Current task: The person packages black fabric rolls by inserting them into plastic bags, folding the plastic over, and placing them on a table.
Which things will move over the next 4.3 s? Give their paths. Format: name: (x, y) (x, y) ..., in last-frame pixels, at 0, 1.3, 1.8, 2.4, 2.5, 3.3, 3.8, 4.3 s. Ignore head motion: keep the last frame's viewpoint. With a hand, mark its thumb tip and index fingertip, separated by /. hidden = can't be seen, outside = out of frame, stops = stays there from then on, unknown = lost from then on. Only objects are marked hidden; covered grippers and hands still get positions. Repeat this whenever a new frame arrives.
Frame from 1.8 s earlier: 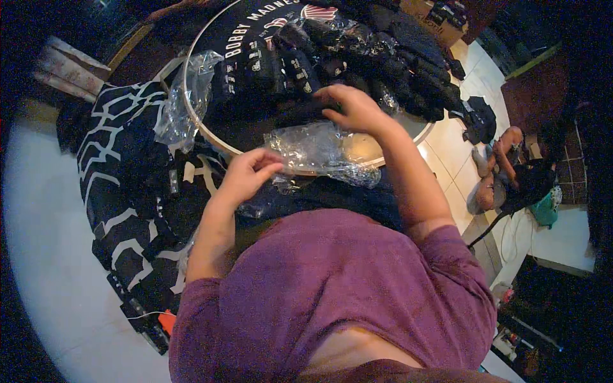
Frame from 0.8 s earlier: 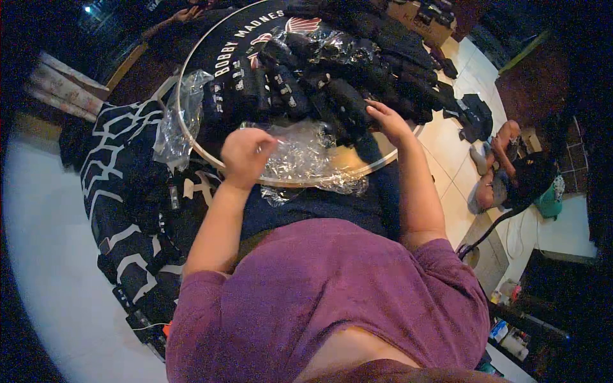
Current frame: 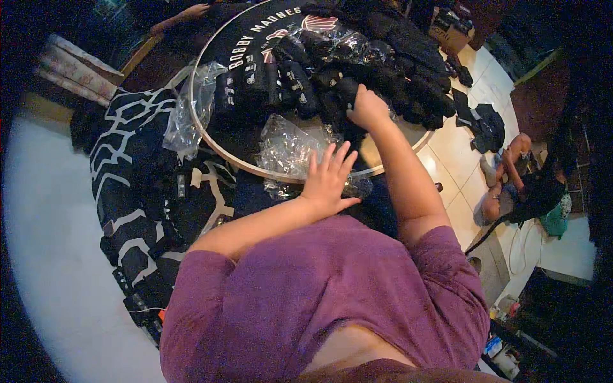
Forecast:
black fabric roll with white logo: hidden (401, 144) (349, 180) (353, 173) (346, 182) (360, 184) (348, 202) (353, 196)
small clear plastic sleeve: hidden (265, 141) (284, 135) (327, 120) (337, 118) (337, 122) (348, 123) (346, 122)
black fabric roll: (349, 94) (361, 112) stops
left hand: (359, 196)/(353, 153) (295, 186)/(295, 177) (289, 146)/(289, 143) (301, 134)/(302, 123) (315, 136)/(317, 125) (314, 140)/(319, 130) (326, 150)/(331, 137) (325, 148)/(327, 134)
right hand: (349, 111)/(363, 90) (409, 139)/(389, 143) (352, 196)/(348, 160) (349, 201)/(364, 147) (345, 212)/(365, 143) (352, 194)/(372, 151) (350, 214)/(346, 153) (356, 202)/(355, 149)

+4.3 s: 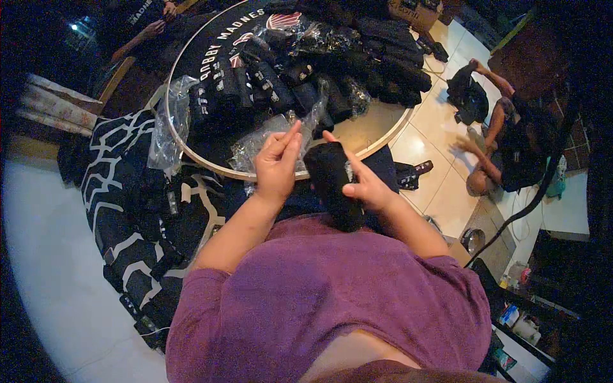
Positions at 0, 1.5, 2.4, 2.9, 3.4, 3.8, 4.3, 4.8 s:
black fabric roll with white logo: (333, 184) (319, 167) (323, 161) (321, 162) (306, 167) (297, 173) (308, 187) (309, 189)
small clear plastic sleeve: (315, 110) (323, 100) (299, 86) (269, 87) (271, 114) (278, 105) (306, 104) (308, 99)
left hand: (298, 140)/(298, 125) (292, 146)/(297, 131) (306, 158)/(304, 138) (305, 162)/(297, 140) (287, 152)/(312, 141) (297, 157)/(304, 146) (305, 169)/(311, 151) (303, 167)/(307, 150)
right hand: (337, 189)/(329, 136) (318, 185)/(327, 136) (319, 174)/(338, 136) (322, 171)/(333, 136) (310, 179)/(314, 146) (307, 181)/(301, 153) (313, 162)/(306, 148) (317, 161)/(316, 156)

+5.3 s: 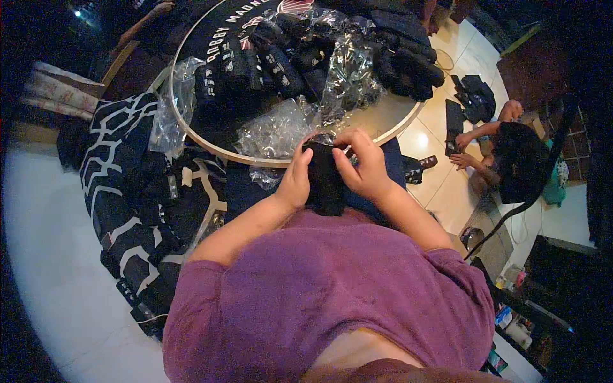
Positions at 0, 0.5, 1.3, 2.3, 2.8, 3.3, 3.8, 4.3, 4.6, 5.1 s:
black fabric roll with white logo: (325, 178) (325, 177) (322, 180) (297, 154) (298, 110) (312, 65) (296, 72) (296, 56) (289, 73) (264, 85)
small clear plastic sleeve: (345, 84) (337, 84) (330, 85) (257, 86) (273, 36) (304, 15) (287, 48) (297, 50) (289, 71) (279, 102)
left hand: (306, 148)/(320, 137) (308, 151)/(301, 127) (310, 159)/(305, 134) (275, 113)/(294, 114) (294, 80)/(313, 81) (333, 106)/(336, 79) (301, 67)/(316, 60) (330, 98)/(333, 81) (267, 58)/(297, 47) (236, 51)/(259, 58)
right hand: (332, 154)/(340, 143) (331, 151)/(338, 136) (326, 154)/(332, 146) (324, 204)/(305, 159) (335, 145)/(319, 127) (348, 117)/(336, 84) (343, 133)/(336, 108) (351, 109)/(350, 79) (347, 112)/(338, 89) (346, 145)/(334, 132)

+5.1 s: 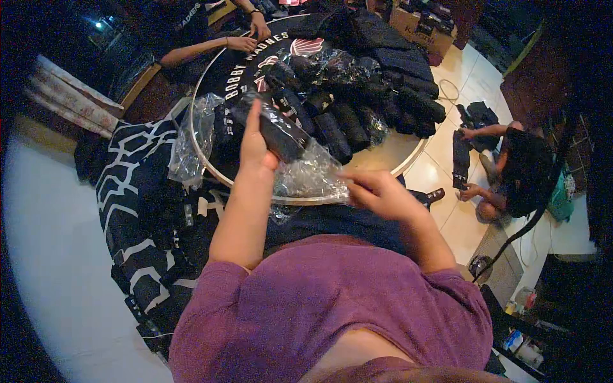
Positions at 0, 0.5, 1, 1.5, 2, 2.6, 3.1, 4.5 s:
black fabric roll with white logo: (279, 131) (309, 171) (297, 162) (303, 177) (318, 128) (304, 64) (301, 68) hidden
small clear plastic sleeve: (292, 148) (309, 181) (299, 167) (303, 177) (318, 128) (304, 64) (301, 68) hidden
bunch of clear plastic sleeves: (305, 184) (305, 184) (305, 184) (305, 184) (305, 184) (305, 184) (305, 184) (244, 68)
large clear plastic bag: (193, 140) (193, 140) (193, 140) (193, 140) (193, 140) (193, 140) (193, 140) (206, 187)
left hand: (254, 100)/(275, 107) (298, 137)/(314, 144) (287, 179)/(307, 156) (312, 230)/(286, 163) (275, 175)/(270, 158) (306, 195)/(305, 166) (284, 173)/(280, 157) (183, 160)/(183, 165)
right hand: (350, 189)/(340, 177) (319, 210)/(310, 207) (312, 190)/(314, 172) (308, 196)/(314, 173) (319, 144)/(331, 124) (309, 53)/(322, 45) (307, 56)/(323, 38) (270, 74)/(268, 68)

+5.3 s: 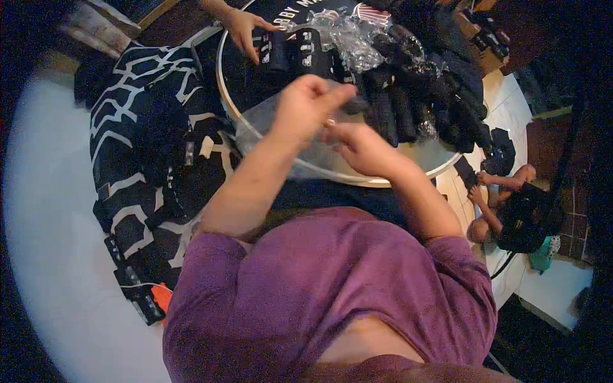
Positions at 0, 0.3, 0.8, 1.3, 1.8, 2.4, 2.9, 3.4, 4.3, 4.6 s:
black fabric roll with white logo: hidden hidden hidden hidden hidden hidden (406, 42) (460, 132) (374, 165) (348, 148)
small clear plastic sleeve: hidden hidden hidden hidden hidden hidden (406, 42) (460, 132) (374, 165) (348, 148)
large clear plastic bag: (283, 139) (350, 132) (377, 159) (368, 170) (382, 164) (326, 146) (340, 154) (345, 156) (363, 164) (369, 169)
left hand: (350, 91)/(336, 97) (436, 227)/(426, 212) (292, 120)/(299, 98) (305, 126)/(317, 113) (247, 109)/(259, 116) (267, 122)/(263, 117) (286, 117)/(276, 109) (399, 216)/(406, 173) (401, 226)/(403, 221) (407, 237)/(411, 231)
right hand: (340, 145)/(328, 140) (337, 182)/(339, 125) (375, 213)/(397, 142) (376, 247)/(378, 144) (418, 246)/(415, 147) (438, 144)/(436, 139) (389, 32)/(403, 41) (484, 146)/(473, 130) (387, 187)/(379, 177) (334, 171)/(353, 150)

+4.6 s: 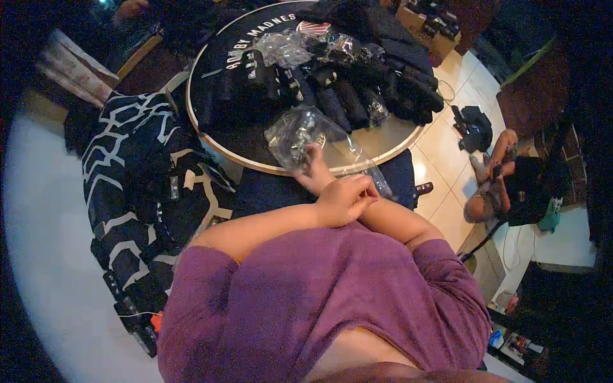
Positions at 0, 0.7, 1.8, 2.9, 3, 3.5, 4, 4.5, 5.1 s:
black fabric roll with white logo: (303, 142) (289, 148) (274, 150) stops
small clear plastic sleeve: (303, 142) (289, 148) (274, 150) stops
large clear plastic bag: (321, 151) (323, 162) (301, 155) (305, 145) (306, 149) (296, 149) (295, 150) (302, 143) (304, 143)
plastic-wrapped black fabric roll: hidden hidden hidden (411, 130) (417, 183) (336, 180) (288, 134) (290, 125) (290, 125)
left hand: (371, 200)/(372, 193) (284, 135)/(274, 126) (275, 145)/(274, 131) (344, 204)/(345, 168) (339, 202)/(341, 174) (343, 185)/(338, 181) (349, 184)/(344, 179) (351, 179)/(344, 174) (351, 184)/(348, 180)
right hand: (295, 166)/(309, 144) (294, 162)/(288, 137) (315, 175)/(294, 161) (442, 151)/(427, 120) (449, 200)/(427, 169) (355, 201)/(345, 182) (304, 149)/(308, 127) (369, 82)/(371, 71) (394, 76)/(402, 58)

